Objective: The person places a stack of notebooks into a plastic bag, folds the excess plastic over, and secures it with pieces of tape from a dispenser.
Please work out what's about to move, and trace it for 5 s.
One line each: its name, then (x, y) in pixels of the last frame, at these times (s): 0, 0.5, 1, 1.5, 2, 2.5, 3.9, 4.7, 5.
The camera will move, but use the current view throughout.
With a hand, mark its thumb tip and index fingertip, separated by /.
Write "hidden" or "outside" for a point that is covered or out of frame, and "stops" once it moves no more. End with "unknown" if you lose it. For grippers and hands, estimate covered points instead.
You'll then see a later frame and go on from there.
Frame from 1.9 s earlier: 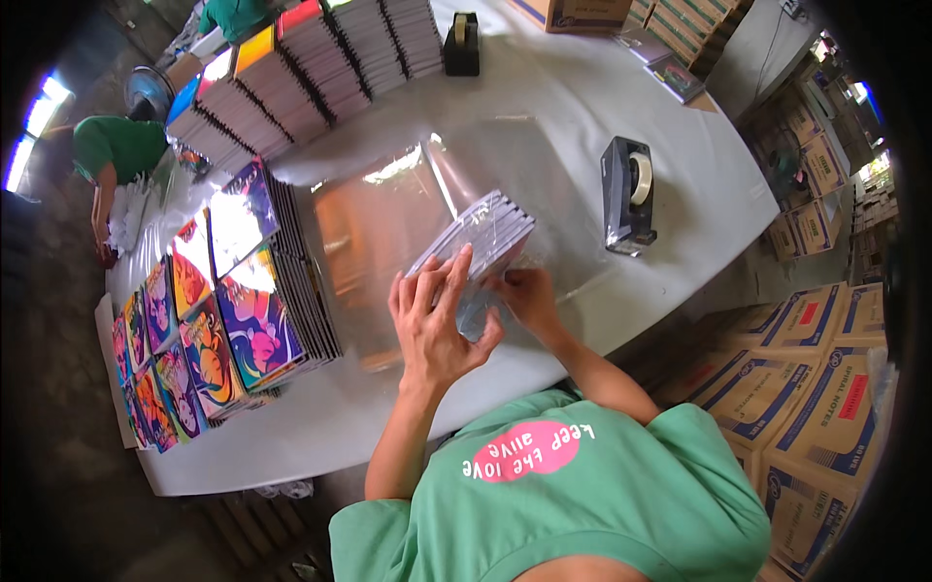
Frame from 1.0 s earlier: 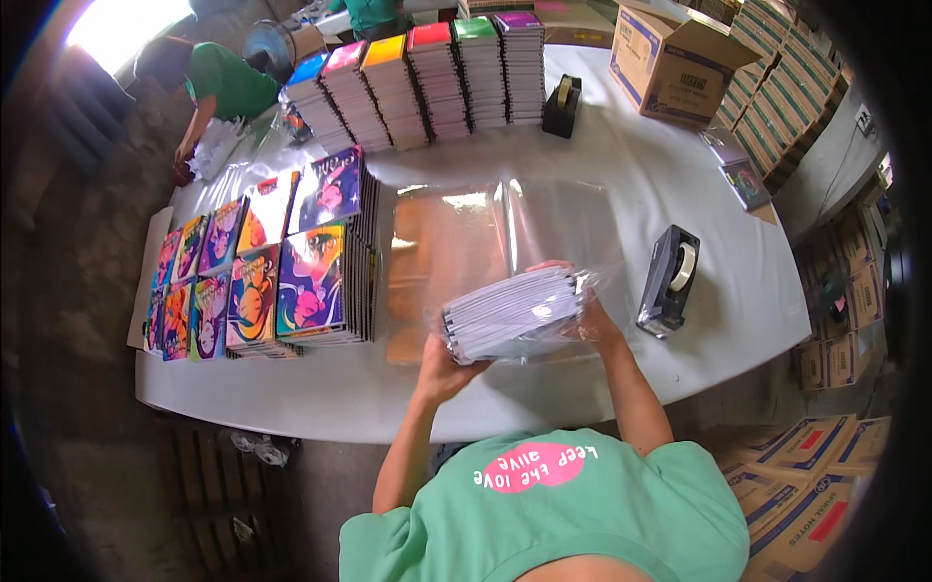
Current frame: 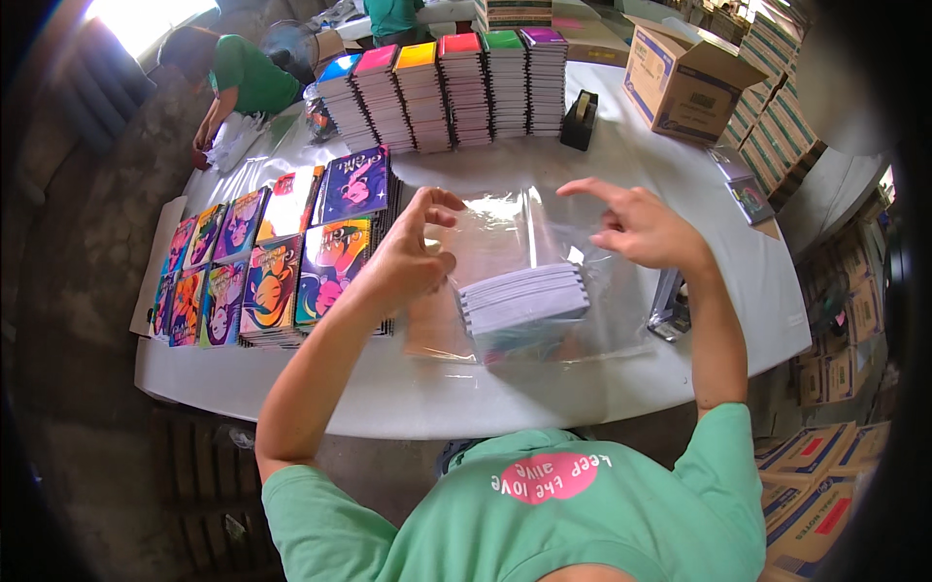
stack of spiral notebooks: (524, 308) (524, 308) (526, 309) (525, 302) (522, 297) (525, 293) (542, 298) (538, 302) (540, 289)
clear plastic bag: (524, 284) (533, 284) (528, 324) (531, 310) (526, 309) (529, 315) (544, 315) (543, 318) (543, 303)
piece of clear tape: hidden hidden hidden hidden hidden hidden hidden (580, 246) (555, 272)
left hand: (445, 269)/(460, 207) (446, 287)/(450, 227) (478, 382)/(481, 339) (517, 340)/(551, 298) (440, 448)/(403, 367) (500, 368)/(539, 317) (482, 359)/(550, 309) (488, 362)/(550, 309) (543, 322)/(554, 298)
right hand: (605, 232)/(566, 185) (608, 244)/(600, 186) (583, 360)/(559, 315) (561, 353)/(524, 325) (555, 375)/(523, 330) (563, 391)/(530, 338) (696, 313)/(688, 311) (600, 308)/(569, 253) (581, 306)/(578, 274)

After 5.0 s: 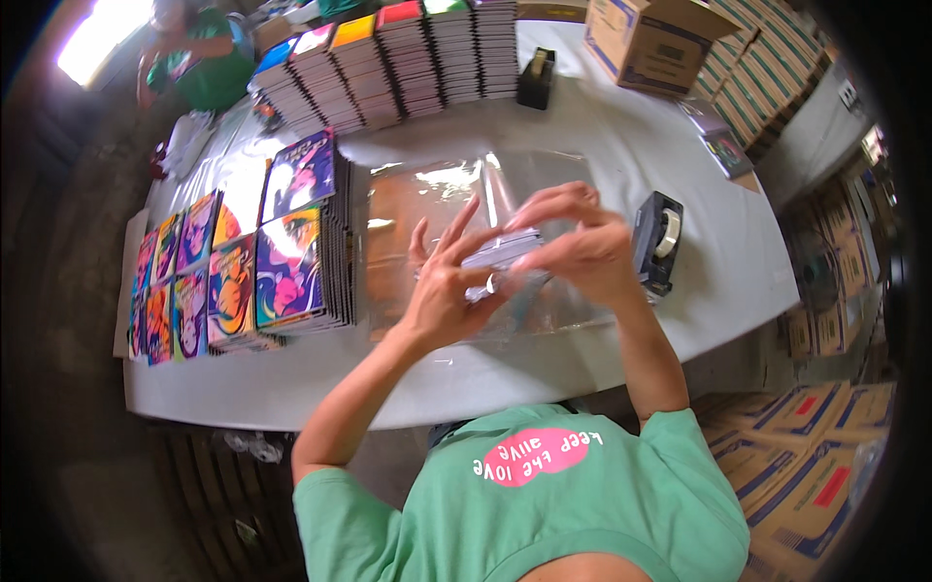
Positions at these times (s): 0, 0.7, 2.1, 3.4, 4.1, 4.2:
piece of clear tape: hidden hidden hidden (648, 301) (505, 306) (503, 306)
left hand: (505, 300)/(514, 274) (491, 272)/(477, 256) (473, 300)/(499, 294) (474, 310)/(503, 293) (488, 309)/(499, 258) (477, 323)/(493, 267)
right hand: (540, 284)/(531, 250) (509, 270)/(509, 229) (654, 271)/(663, 249) (664, 312)/(660, 304) (499, 304)/(497, 326) (500, 303)/(499, 329)

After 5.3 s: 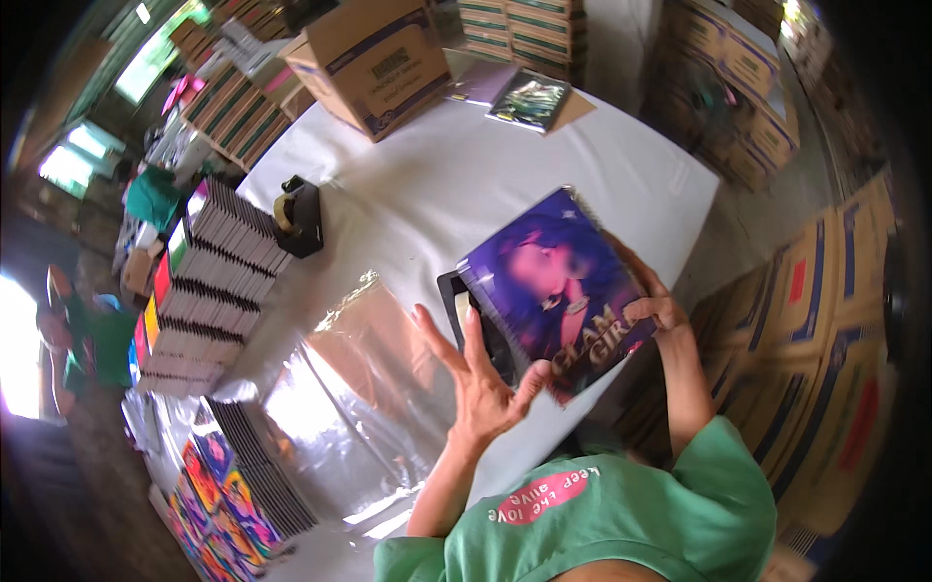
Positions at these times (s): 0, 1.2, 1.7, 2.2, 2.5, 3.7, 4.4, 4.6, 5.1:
stack of spiral notebooks: (561, 291) (600, 264) (600, 264) (600, 264) (600, 264) hidden hidden hidden hidden
clear plastic bag: (561, 291) (600, 264) (600, 264) (600, 264) (600, 264) hidden hidden hidden hidden
blue, pink and yellow notebook: hidden (249, 510) outside outside outside hidden hidden hidden hidden
notebook with orange-faced girl cover: (236, 530) (236, 530) (236, 530) outside outside hidden hidden hidden hidden
green and purple notebook: (227, 550) (227, 550) (227, 550) (227, 550) (226, 546) outside hidden hidden hidden
orange and pink notebook: (216, 563) (216, 563) (216, 563) (216, 563) (216, 563) outside outside hidden hidden
blue and teal notebook: hidden (205, 567) (205, 567) (205, 567) (205, 567) (205, 567) outside outside outside
left hand: (544, 362)/(463, 307) outside outside outside outside outside outside outside outside/(238, 578)
right hand: (632, 320)/(607, 239) (275, 530)/(245, 518) (273, 563)/(243, 563) outside (244, 580)/(222, 567) outside outside outside (203, 572)/(203, 576)

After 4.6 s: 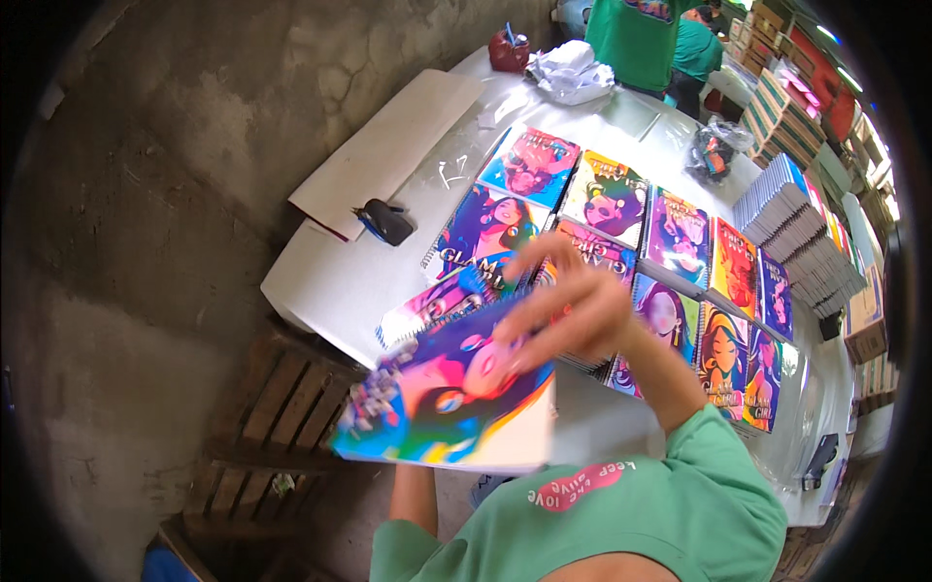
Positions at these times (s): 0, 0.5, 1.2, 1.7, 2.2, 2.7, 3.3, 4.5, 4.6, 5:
blue and teal notebook: (451, 396) (526, 365) (488, 357) hidden hidden hidden hidden hidden hidden hidden
pink and light blue notebook: (530, 164) (530, 164) (539, 234) (508, 342) (545, 352) (554, 359) hidden hidden hidden hidden
red and yellow notebook: (735, 268) (735, 268) (735, 268) (735, 268) (735, 268) (735, 268) (735, 268) (766, 289) (754, 369) hidden
dark purple notebook: (776, 295) (776, 295) (776, 295) (776, 295) (776, 295) (776, 295) (776, 295) (776, 295) (776, 295) (746, 283)
left hand: (400, 407)/(427, 385) (446, 342)/(488, 320) (412, 332)/(452, 302) (443, 352)/(465, 313) (483, 370)/(504, 321) (493, 385)/(521, 338) unknown
right hand: (531, 361)/(520, 367) (494, 248)/(467, 242) (542, 278)/(528, 251) (588, 224)/(585, 210) (592, 213)/(645, 188) (629, 191)/(650, 166) (658, 220)/(641, 169) (778, 309)/(781, 295) (775, 338)/(780, 335) (761, 293)/(770, 285)

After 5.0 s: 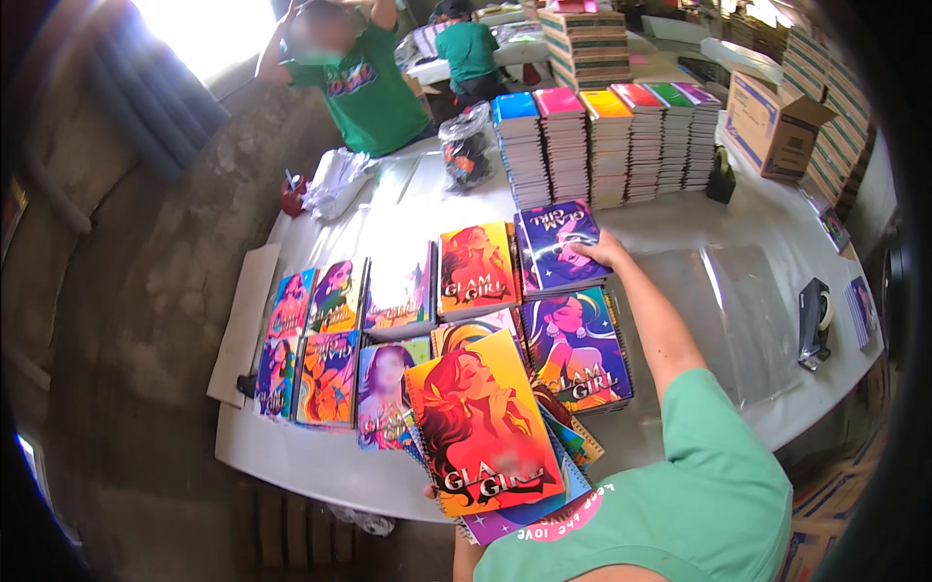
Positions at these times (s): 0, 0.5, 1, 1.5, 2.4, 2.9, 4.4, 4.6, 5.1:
dark purple notebook: (562, 244) (564, 316) (732, 409) hidden hidden hidden hidden hidden hidden
stack of spiral notebooks: hidden hidden hidden (762, 371) (728, 372) (726, 364) (710, 331) (711, 335) (723, 346)
clear plastic bag: hidden hidden (756, 305) (756, 305) (756, 305) (756, 305) (756, 305) (746, 316) (773, 324)
right hand: (570, 246)/(591, 223) (614, 329)/(622, 300) (766, 406)/(782, 394) (766, 399)/(774, 333) (735, 395)/(745, 345) (726, 379)/(740, 348) (720, 330)/(717, 333) (721, 333)/(718, 336) (734, 343)/(725, 344)

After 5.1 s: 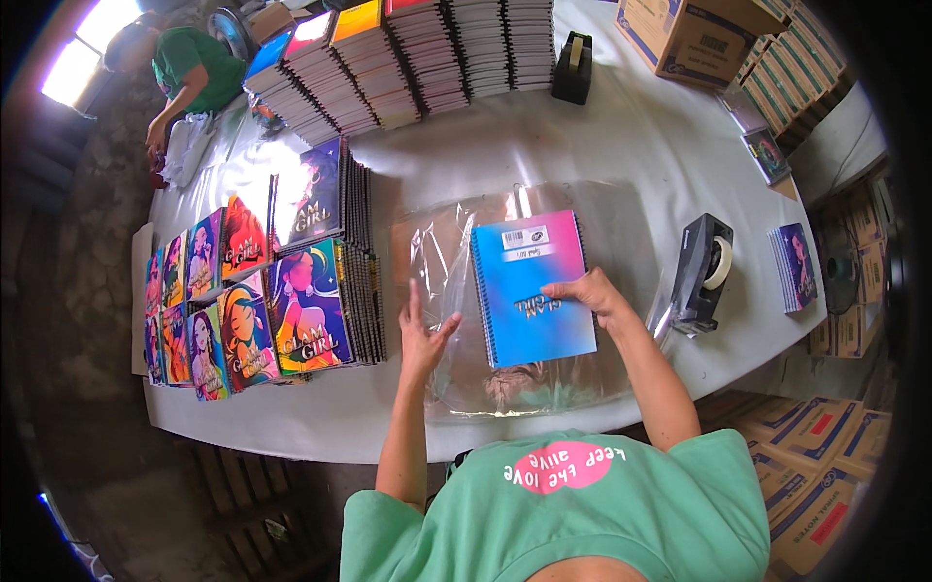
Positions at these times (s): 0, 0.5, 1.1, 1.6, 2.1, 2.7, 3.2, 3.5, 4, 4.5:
clear plastic bag: (527, 303) (544, 324) (591, 357) (580, 345) (574, 327) (563, 320) (548, 296) (548, 288) (554, 304) (555, 303)
left hand: (460, 318)/(412, 278) (454, 342)/(428, 287) (478, 331)/(460, 246) (502, 334)/(478, 243) (563, 331)/(526, 245) (521, 453)/(556, 424) (498, 202)/(497, 165) (520, 316)/(522, 281) (534, 334)/(517, 275) (533, 327)/(516, 266)
right hand: (544, 289)/(544, 285) (541, 284)/(544, 278) (536, 282)/(540, 278) (542, 277)/(548, 273) (542, 276)/(582, 246) (534, 289)/(585, 228) (536, 306)/(581, 235) (539, 312)/(584, 242) (610, 323)/(645, 296) (616, 315)/(636, 307)

